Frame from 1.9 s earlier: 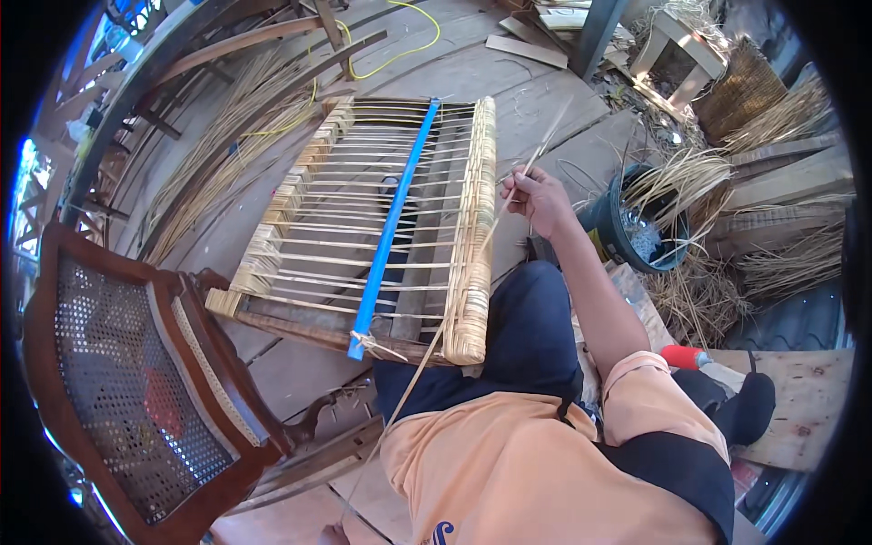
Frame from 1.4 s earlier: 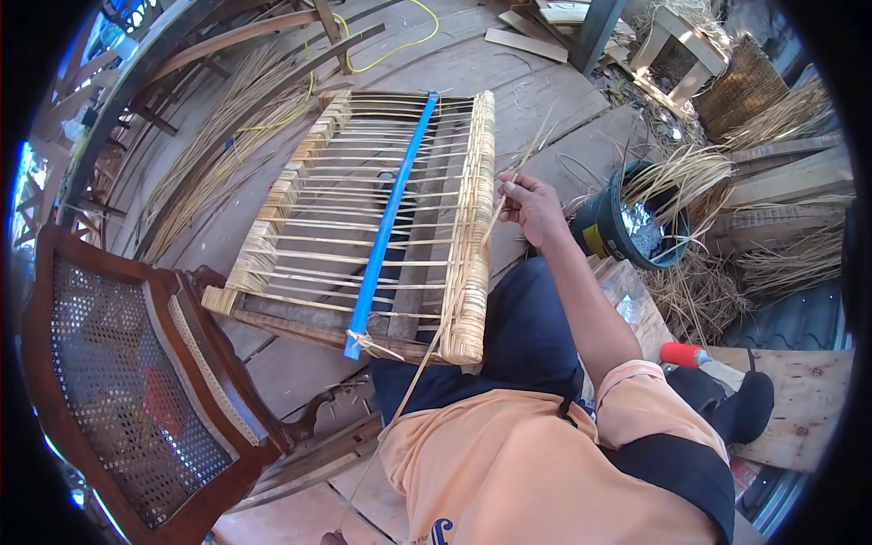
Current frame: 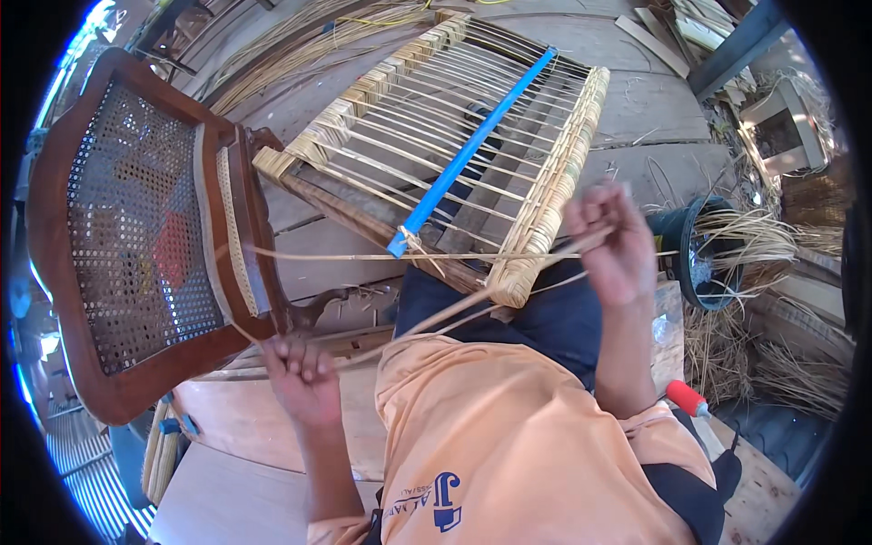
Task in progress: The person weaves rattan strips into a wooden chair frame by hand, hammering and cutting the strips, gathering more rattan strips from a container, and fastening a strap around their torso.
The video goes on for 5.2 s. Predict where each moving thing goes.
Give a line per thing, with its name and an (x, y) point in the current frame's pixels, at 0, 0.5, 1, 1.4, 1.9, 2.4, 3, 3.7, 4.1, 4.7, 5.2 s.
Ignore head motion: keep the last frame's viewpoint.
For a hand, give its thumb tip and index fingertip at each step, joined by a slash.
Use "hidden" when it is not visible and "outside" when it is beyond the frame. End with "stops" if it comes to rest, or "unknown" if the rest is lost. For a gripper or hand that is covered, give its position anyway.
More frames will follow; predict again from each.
long rattan strip: (456, 308) (548, 274) (460, 316) (435, 309) (450, 298) (377, 276) (408, 309) (442, 212) (461, 268) (486, 229) (480, 233)
left hand: (265, 343)/(283, 354) (276, 486)/(270, 488) (305, 383)/(310, 390) (422, 333)/(423, 332) (378, 363)/(377, 360) (393, 365)/(397, 373) (336, 422)/(341, 439) (387, 301)/(387, 295) (418, 303)/(416, 293) (463, 270)/(466, 267) (455, 276)/(457, 273)
right hand: (627, 187)/(613, 188) (653, 119)/(645, 124) (516, 205)/(488, 213) (470, 229)/(455, 237) (545, 192)/(540, 189) (392, 301)/(380, 301) (541, 97)/(530, 98) (497, 138)/(495, 127) (505, 235)/(501, 222) (614, 384)/(612, 385) (581, 405)/(586, 410)

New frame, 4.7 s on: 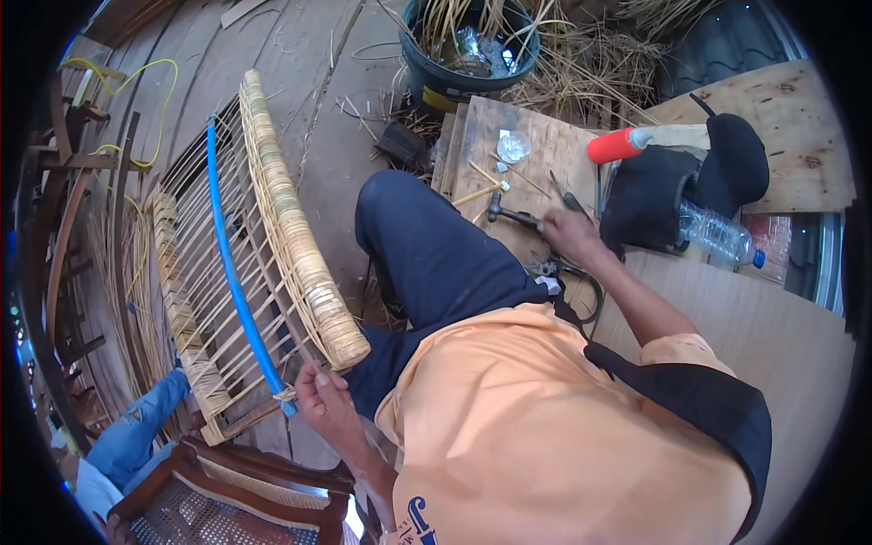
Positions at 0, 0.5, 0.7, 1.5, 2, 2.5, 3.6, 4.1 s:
long rattan strip: (292, 334) (295, 338) (292, 344) (287, 313) (319, 310) (310, 324) (325, 313) (390, 370)
metal cutting pliers: (561, 267) (556, 255) (560, 252) (427, 257) (325, 378) (352, 420) (349, 396) (386, 261)
left hand: (318, 374)/(319, 366) (323, 379)/(323, 373) (324, 387)/(320, 379) (322, 378)/(323, 374) (359, 404)/(358, 400) (376, 423)/(375, 421) (377, 408)/(379, 397) (397, 451)/(399, 447)
right hand: (548, 225)/(550, 225) (555, 265)/(565, 258) (549, 264)/(563, 258) (440, 263)/(413, 237) (334, 383)/(324, 357) (367, 424)/(359, 408) (363, 404)/(359, 384) (359, 234)/(367, 230)

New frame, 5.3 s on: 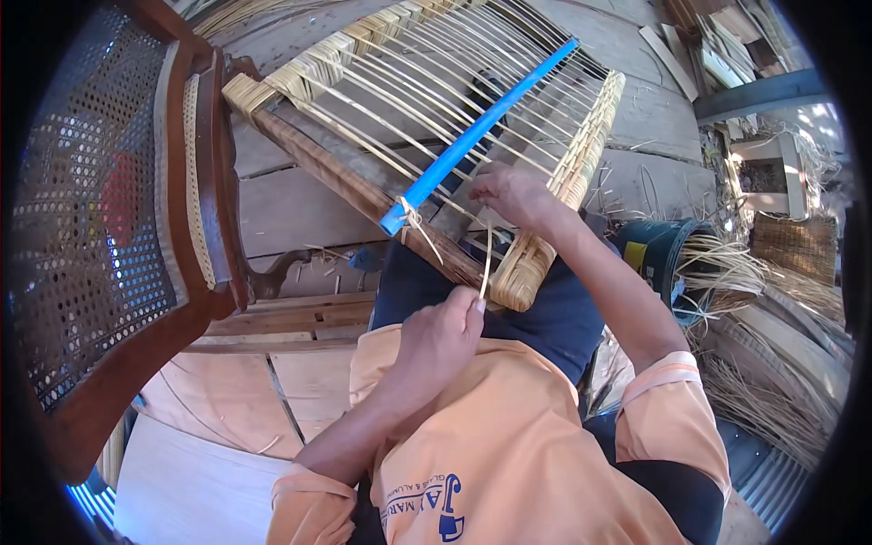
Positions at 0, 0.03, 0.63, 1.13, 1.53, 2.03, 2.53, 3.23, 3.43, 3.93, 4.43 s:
long rattan strip: (488, 259) (488, 259) (505, 228) (514, 235) (521, 237) (507, 261) (501, 266) (517, 236) (550, 190) (476, 262) (463, 273)
left hand: (480, 309)/(476, 309) (479, 301)/(476, 303) (479, 258)/(477, 275) (502, 247)/(500, 266) (501, 271)/(490, 285) (480, 301)/(482, 322) (479, 293)/(477, 319) (494, 263)/(484, 245) (547, 217)/(542, 203) (562, 222)/(543, 201) (562, 212)/(536, 203)
right hand: (484, 200)/(474, 192) (483, 201)/(471, 193) (538, 159)/(533, 156) (554, 165)/(549, 162) (564, 153)/(562, 151) (568, 163)/(566, 156) (566, 160)/(563, 158) (564, 166)/(559, 163) (560, 168)/(555, 168) (513, 162)/(507, 157) (502, 156)/(495, 135)

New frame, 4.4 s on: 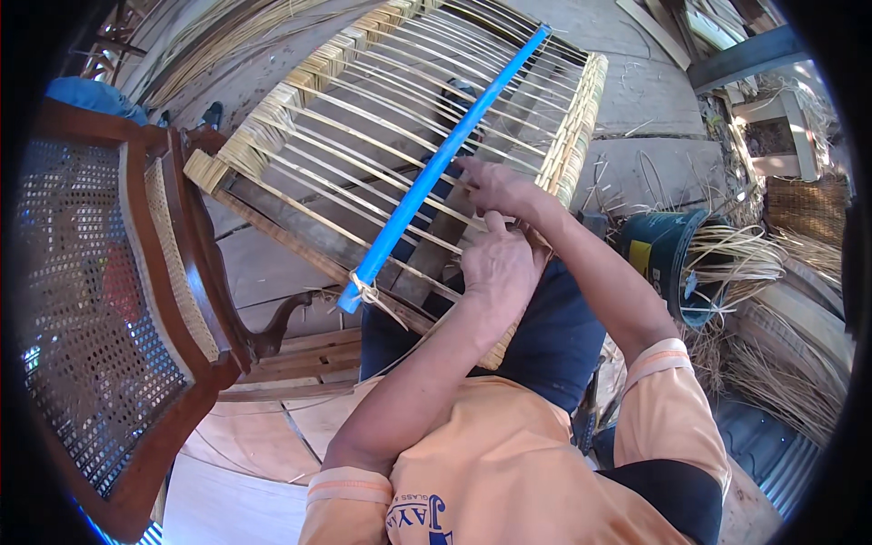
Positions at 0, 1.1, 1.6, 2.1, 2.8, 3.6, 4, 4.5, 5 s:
long rattan strip: (439, 324) (509, 219) (471, 287) (458, 298) (471, 314) (480, 284) (477, 291) (436, 320) (455, 334)
left hand: (537, 248)/(508, 240) (500, 234)/(488, 238) (420, 320)/(412, 307) (421, 332)/(412, 345) (444, 354)/(442, 372) (448, 340)/(443, 349) (447, 341)/(443, 353) (426, 323)/(414, 347) (617, 353)/(628, 336)
right hand: (468, 189)/(459, 165) (516, 192)/(513, 181) (535, 196)/(530, 188) (506, 255)/(500, 249) (515, 263)/(496, 252) (531, 186)/(539, 177) (527, 189)/(533, 187) (615, 293)/(616, 286) (611, 367)/(615, 366)

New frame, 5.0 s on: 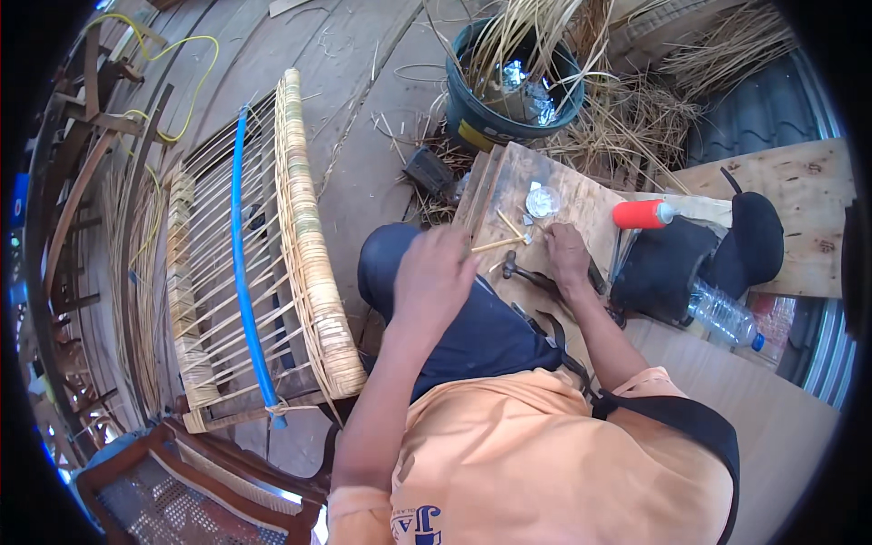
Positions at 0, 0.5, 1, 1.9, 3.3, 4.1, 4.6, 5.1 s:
short thin stick: (542, 230) (582, 237) (555, 211) (550, 207) hidden hidden hidden hidden
left hand: (469, 259)/(459, 237) (535, 227)/(536, 185) (534, 224)/(533, 190) (526, 227)/(520, 188) unknown
right hand: (548, 238)/(553, 232) (583, 231)/(577, 215) (560, 212)/(558, 206) (559, 197)/(561, 197) (554, 255)/(555, 252) (574, 358)/(580, 370) (561, 252)/(559, 259) (552, 284)/(551, 302)

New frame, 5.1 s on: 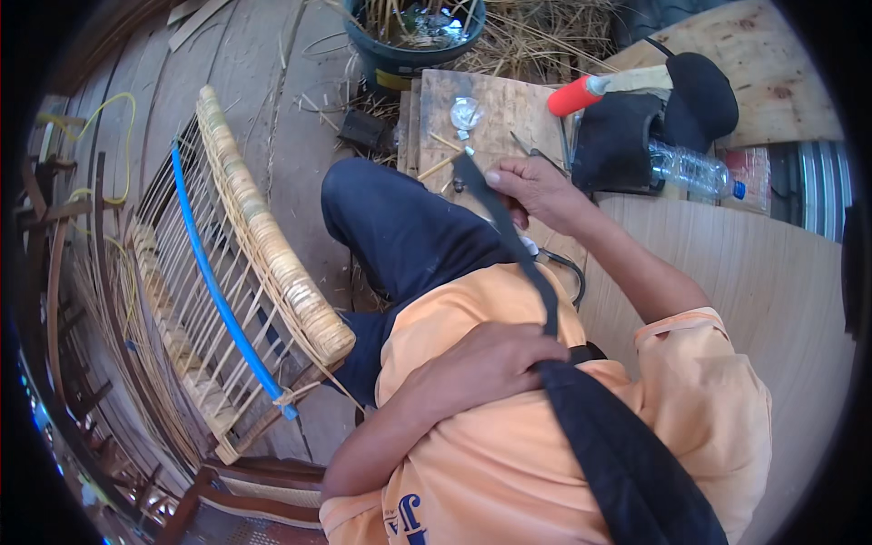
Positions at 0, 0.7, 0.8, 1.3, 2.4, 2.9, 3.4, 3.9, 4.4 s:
left hand: (548, 371)/(563, 351) (587, 327)/(594, 299) (586, 334)/(589, 304) (586, 324)/(601, 304) (572, 311)/(585, 316) (599, 354)/(610, 334) (605, 363)/(626, 341) (599, 362)/(611, 350) (535, 332)/(540, 303)
right hand: (498, 176)/(505, 196) (601, 286)/(594, 282) (576, 269)/(581, 276) (545, 228)/(558, 251) (659, 346)/(640, 328) (565, 251)/(554, 260) (553, 274)/(556, 287) (544, 272)/(546, 279) (442, 273)/(443, 267)

